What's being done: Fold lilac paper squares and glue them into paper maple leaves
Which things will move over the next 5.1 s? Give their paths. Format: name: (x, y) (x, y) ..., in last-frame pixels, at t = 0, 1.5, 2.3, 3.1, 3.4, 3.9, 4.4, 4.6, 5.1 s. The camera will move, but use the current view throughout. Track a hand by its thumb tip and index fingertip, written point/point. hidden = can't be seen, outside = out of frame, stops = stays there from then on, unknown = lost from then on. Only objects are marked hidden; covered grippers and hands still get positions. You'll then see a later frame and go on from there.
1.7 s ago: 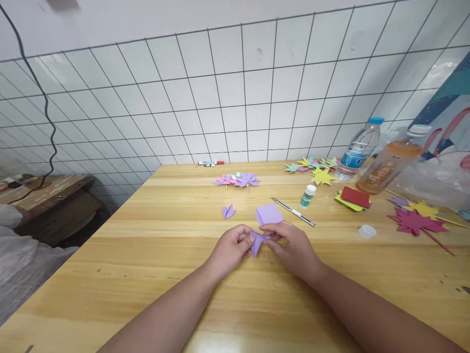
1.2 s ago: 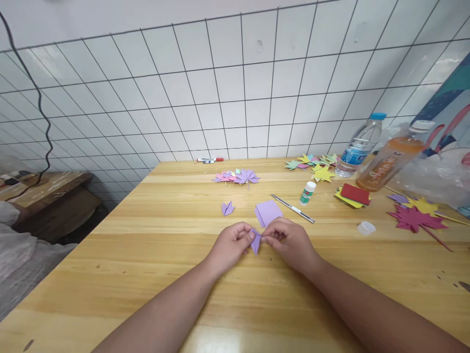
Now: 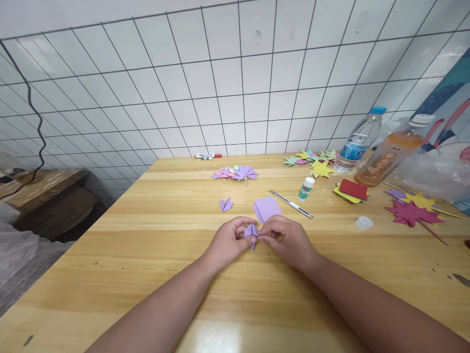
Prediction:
folded lilac paper leaf segment: (251, 234) (256, 241) (255, 242) (255, 233) (258, 235) (252, 244) stops
left hand: (260, 238)/(258, 224) (257, 231)/(254, 233) (256, 230)/(252, 239) (252, 226)/(251, 235) (255, 239)/(254, 243) (248, 242)/(255, 251) (255, 236)/(256, 247) (255, 230)/(256, 245) (255, 232)/(253, 243)
right hand: (261, 236)/(259, 236) (257, 238)/(259, 237) (255, 241)/(260, 240) (259, 235)/(260, 234) (263, 229)/(264, 234) (262, 237)/(253, 233) (260, 236)/(258, 238) (260, 235)/(258, 237) (261, 235)/(255, 223)

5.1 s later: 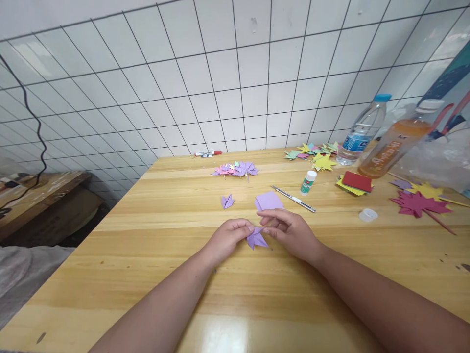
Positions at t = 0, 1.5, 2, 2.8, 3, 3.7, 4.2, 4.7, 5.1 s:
folded lilac paper leaf segment: (256, 238) (253, 229) (253, 225) (254, 226) (255, 226) (256, 225) (257, 227) (257, 230) (258, 234)
left hand: (256, 227)/(255, 239) (267, 236)/(261, 223) (263, 231)/(259, 230) (263, 230)/(264, 234) (263, 230)/(263, 235) (263, 230)/(263, 236) (263, 231)/(261, 230) (258, 227)/(258, 233) (261, 227)/(260, 231)
right hand: (263, 230)/(257, 218) (263, 229)/(261, 229) (264, 230)/(259, 230) (263, 227)/(262, 228) (261, 227)/(260, 227) (264, 220)/(262, 225) (261, 231)/(265, 233) (259, 236)/(263, 238) (258, 237)/(262, 240)

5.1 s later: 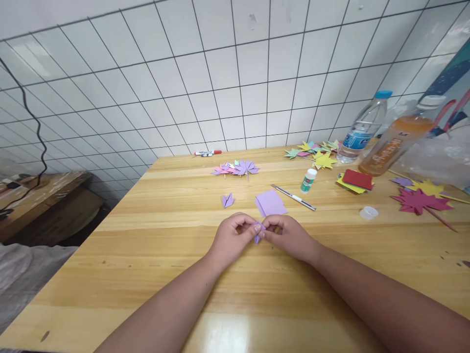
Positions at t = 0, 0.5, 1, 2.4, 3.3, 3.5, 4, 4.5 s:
folded lilac paper leaf segment: (258, 232) (261, 230) (259, 229) (285, 224) stops
folded lilac paper leaf segment: (228, 200) (228, 200) (228, 200) (227, 202) (235, 202) (244, 210) (264, 235) (261, 235)
green and white glue stick: (308, 179) (308, 179) (308, 179) (308, 179) (278, 229) (287, 210) (287, 224) (274, 229)
left hand: (262, 226)/(260, 230) (258, 221)/(255, 226) (258, 220)/(255, 224) (228, 213)/(223, 200) (237, 220)/(239, 206) (246, 233)/(249, 216) (267, 280)/(270, 243) (273, 279)/(272, 243)
right hand: (259, 236)/(262, 239) (255, 240)/(266, 246) (257, 232)/(264, 239) (298, 199)/(295, 204) (278, 227)/(268, 226) (286, 215)/(277, 207) (279, 216)/(282, 225) (264, 230)/(268, 234)

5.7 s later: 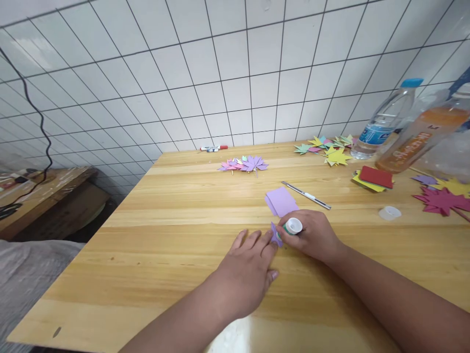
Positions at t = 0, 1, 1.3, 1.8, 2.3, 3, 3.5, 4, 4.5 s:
folded lilac paper leaf segment: (306, 224) (306, 224) (306, 224) (306, 224) (306, 224) (306, 224) (306, 223) (288, 235) (281, 238)
green and white glue stick: (291, 227) (296, 226) (289, 227) (311, 206) (329, 174) (326, 182) (330, 182) stops
right hand: (280, 228)/(281, 230) (286, 222)/(287, 226) (277, 228)/(280, 230) (303, 202)/(299, 203) (332, 183)/(335, 168) (327, 190)/(334, 173) (308, 220)/(303, 223) (293, 229)/(290, 233) (290, 231)/(285, 235)

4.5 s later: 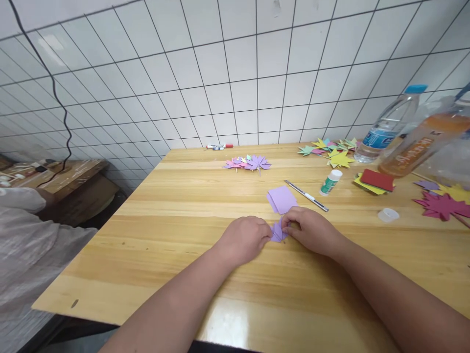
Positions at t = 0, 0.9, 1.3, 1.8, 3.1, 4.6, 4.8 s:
folded lilac paper leaf segment: (279, 230) (278, 232) (278, 233) (277, 233) (282, 231) (234, 202) (239, 199)
folded lilac paper leaf segment: (275, 235) (274, 237) (275, 237) (272, 235) (274, 233) (228, 201) (234, 200)
left hand: (267, 237)/(273, 240) (268, 236)/(272, 241) (268, 236)/(271, 241) (276, 257)/(282, 244) (274, 250)/(280, 245) (239, 217)/(234, 208) (243, 217)/(238, 204)
right hand: (289, 227)/(284, 231) (285, 228)/(284, 232) (286, 228)/(283, 233) (284, 229)/(284, 233) (283, 210)/(288, 217) (299, 198)/(293, 197) (300, 198)/(294, 197)

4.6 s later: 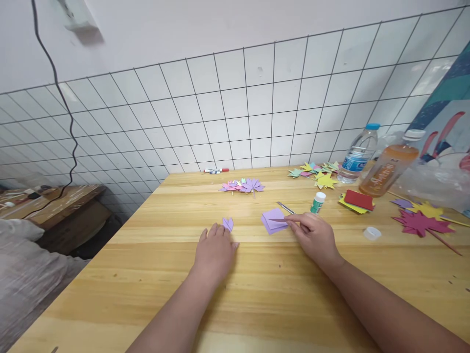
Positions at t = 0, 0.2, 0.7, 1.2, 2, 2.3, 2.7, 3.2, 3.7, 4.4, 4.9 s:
lilac paper square: (276, 219) (277, 218) (270, 244) (266, 240) (270, 240) (269, 240) (270, 240) (269, 240) (274, 239) (269, 236) (265, 242)
left hand: (236, 240)/(231, 231) (240, 240)/(235, 227) (260, 233)/(274, 247) (266, 238)/(270, 251) (269, 244)/(270, 256) (267, 245)/(269, 257) (267, 245)/(269, 257) (267, 245)/(269, 260) (267, 242)/(267, 258) (262, 239)/(263, 253) (269, 247)/(263, 255)
right hand: (291, 220)/(286, 218) (291, 219)/(286, 218) (281, 248)/(271, 249) (276, 243)/(273, 244) (271, 243)/(269, 242) (272, 241)/(270, 245) (272, 241)/(271, 247) (272, 241)/(273, 247) (268, 248)/(270, 248) (274, 240)/(280, 249) (269, 246)/(273, 249)

